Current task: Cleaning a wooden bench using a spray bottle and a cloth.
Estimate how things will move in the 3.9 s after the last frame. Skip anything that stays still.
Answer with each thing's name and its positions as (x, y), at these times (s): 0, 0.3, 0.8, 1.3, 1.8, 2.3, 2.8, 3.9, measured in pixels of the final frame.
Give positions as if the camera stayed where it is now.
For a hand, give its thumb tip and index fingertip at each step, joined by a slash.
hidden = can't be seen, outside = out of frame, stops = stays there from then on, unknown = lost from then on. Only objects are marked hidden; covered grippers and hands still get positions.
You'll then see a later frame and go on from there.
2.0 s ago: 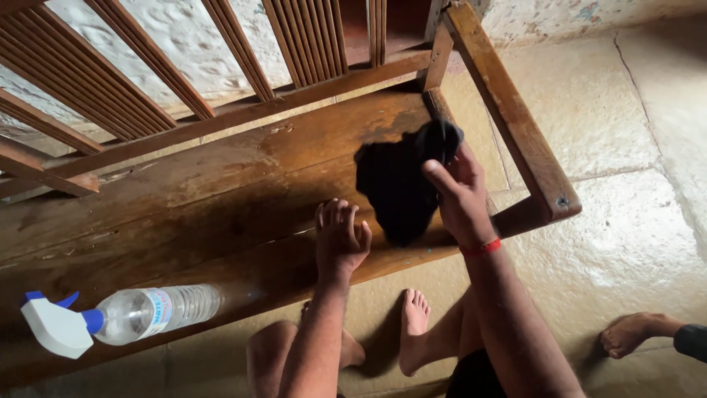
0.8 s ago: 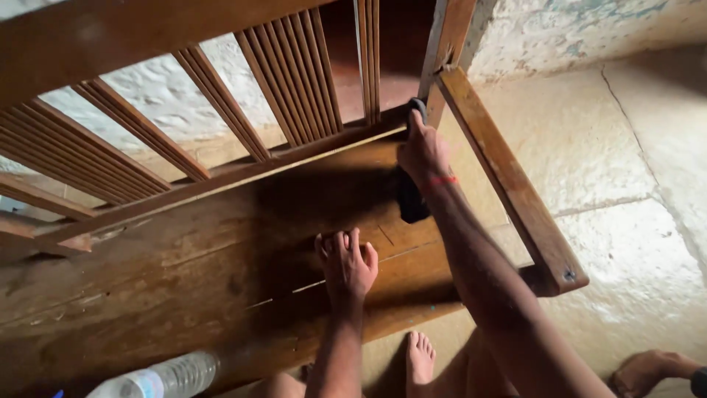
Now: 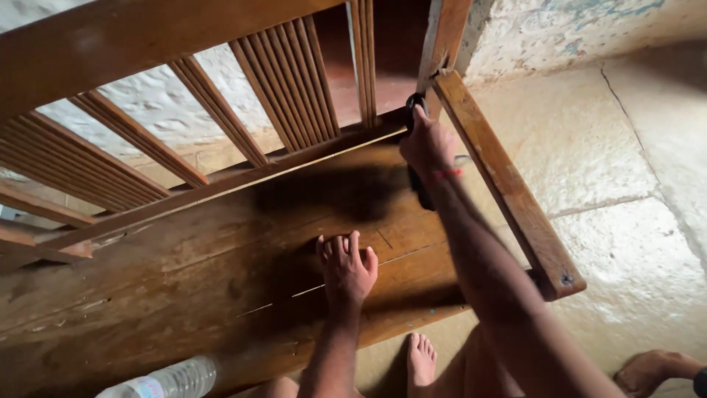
black cloth: (418, 175) (402, 185) (411, 169) (408, 170) (401, 168) (390, 177) (385, 175) (353, 139)
right hand: (409, 132)/(409, 115) (392, 136)/(394, 117) (409, 127)/(414, 106) (409, 128)/(411, 112) (402, 134)/(412, 108) (389, 138)/(395, 118) (386, 139)/(399, 118) (349, 121)/(364, 98)

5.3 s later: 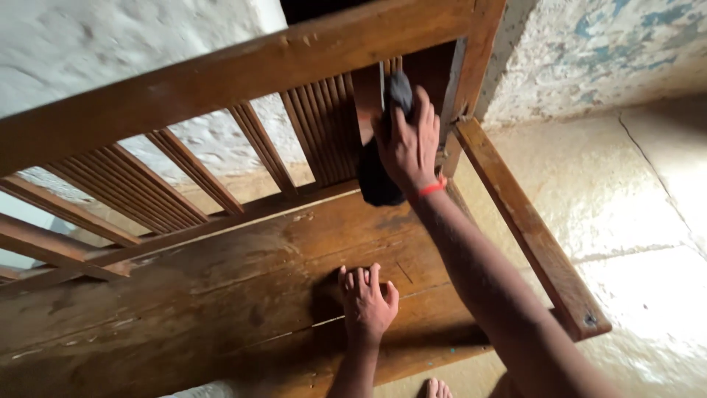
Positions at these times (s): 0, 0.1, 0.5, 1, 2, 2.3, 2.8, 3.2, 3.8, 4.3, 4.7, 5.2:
black cloth: (381, 160) (380, 180) (379, 154) (385, 162) (399, 109) (417, 92) (391, 145) (399, 145) (449, 169) (450, 134) (460, 162) (410, 198)
right hand: (377, 122)/(392, 108) (378, 146)/(393, 132) (373, 118)/(391, 107) (392, 119)/(396, 107) (426, 67)/(427, 48) (462, 44)/(472, 27) (426, 116)/(453, 112) (422, 102)/(452, 85) (458, 116)/(461, 100) (454, 119)/(462, 107) (430, 162)/(435, 157) (423, 167)/(428, 159)

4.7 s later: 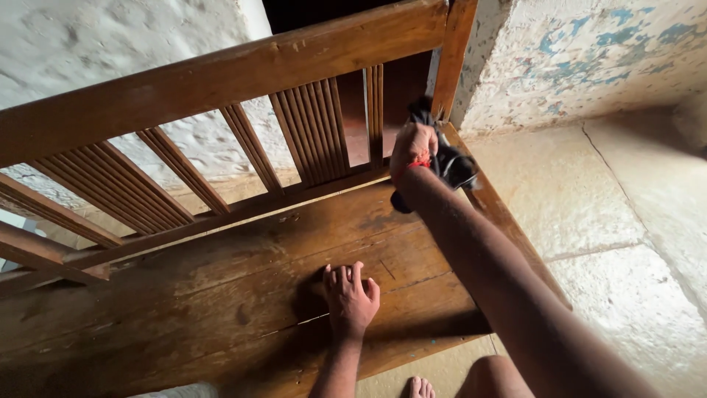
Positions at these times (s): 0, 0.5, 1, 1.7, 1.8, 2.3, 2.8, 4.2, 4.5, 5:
black cloth: (440, 160) (394, 196) (397, 196) (386, 210) (371, 215) (350, 215) (379, 201) (381, 203) (382, 197) (384, 198)
right hand: (412, 160)/(416, 156) (405, 165)/(410, 158) (396, 178)/(410, 154) (391, 195)/(401, 175) (372, 207)/(389, 182) (354, 192)/(380, 171) (391, 178)/(414, 162) (399, 180)/(426, 167) (399, 174)/(421, 166) (399, 171)/(429, 157)

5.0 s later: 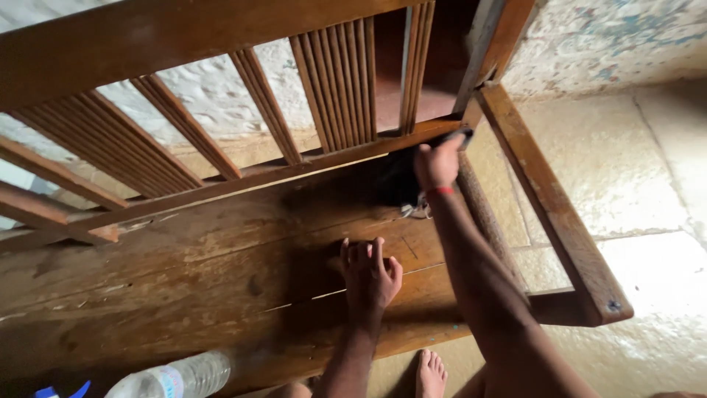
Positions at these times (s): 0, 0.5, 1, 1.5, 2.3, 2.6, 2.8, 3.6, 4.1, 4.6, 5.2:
black cloth: (407, 175) (405, 174) (420, 158) (416, 164) (395, 184) (389, 193) (383, 207) (379, 189) (382, 194) (360, 193) (376, 199)
right hand: (425, 147)/(459, 133) (413, 145)/(439, 130) (433, 143)/(465, 121) (432, 136)/(461, 111) (399, 182)/(399, 160) (393, 159)/(393, 138) (389, 176)/(388, 148) (390, 157)/(396, 147) (383, 166)/(385, 134) (364, 164)/(368, 130) (380, 163)/(382, 141)

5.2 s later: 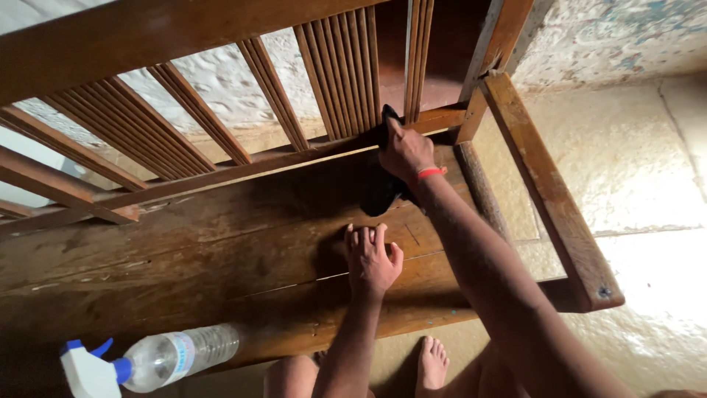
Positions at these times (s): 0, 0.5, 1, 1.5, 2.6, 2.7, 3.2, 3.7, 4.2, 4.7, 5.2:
black cloth: (382, 182) (385, 183) (364, 182) (342, 179) (329, 200) (325, 196) (321, 209) (325, 197) (353, 190) (362, 191) (392, 180)
left hand: (392, 242)/(382, 226) (393, 244)/(383, 227) (394, 245)/(382, 228) (406, 248)/(384, 221) (408, 247)/(386, 218) (408, 247)/(386, 218) (404, 246)/(386, 220) (402, 251)/(383, 227) (396, 248)/(385, 231) stops
right hand: (387, 146)/(391, 125) (389, 150)/(391, 124) (364, 169)/(381, 141) (340, 170)/(364, 147) (329, 185)/(320, 155) (326, 176)/(319, 146) (321, 175)/(314, 150) (330, 158)/(341, 164) (362, 170)/(344, 153) (371, 176)/(358, 148) (407, 163)/(413, 139)

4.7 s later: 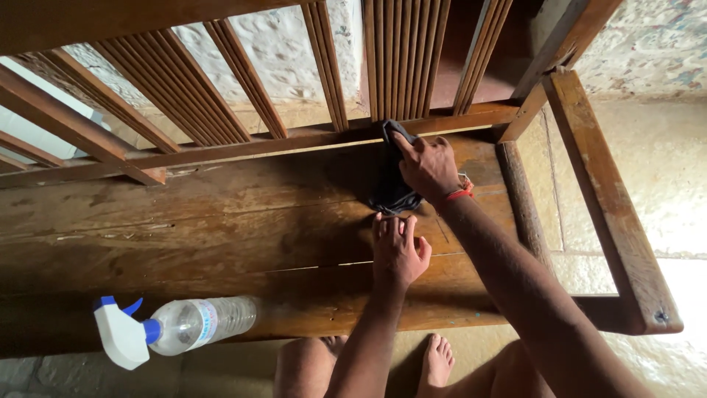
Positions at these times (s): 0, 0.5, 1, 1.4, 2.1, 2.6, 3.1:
black cloth: (392, 177) (424, 170) (342, 186) (344, 174) (378, 183) (396, 178) (361, 198)
right hand: (403, 162)/(394, 132) (441, 154)/(451, 129) (360, 171)/(383, 140) (359, 148)/(357, 118) (395, 163)/(387, 142) (419, 167)/(436, 144) (374, 193)/(373, 187)

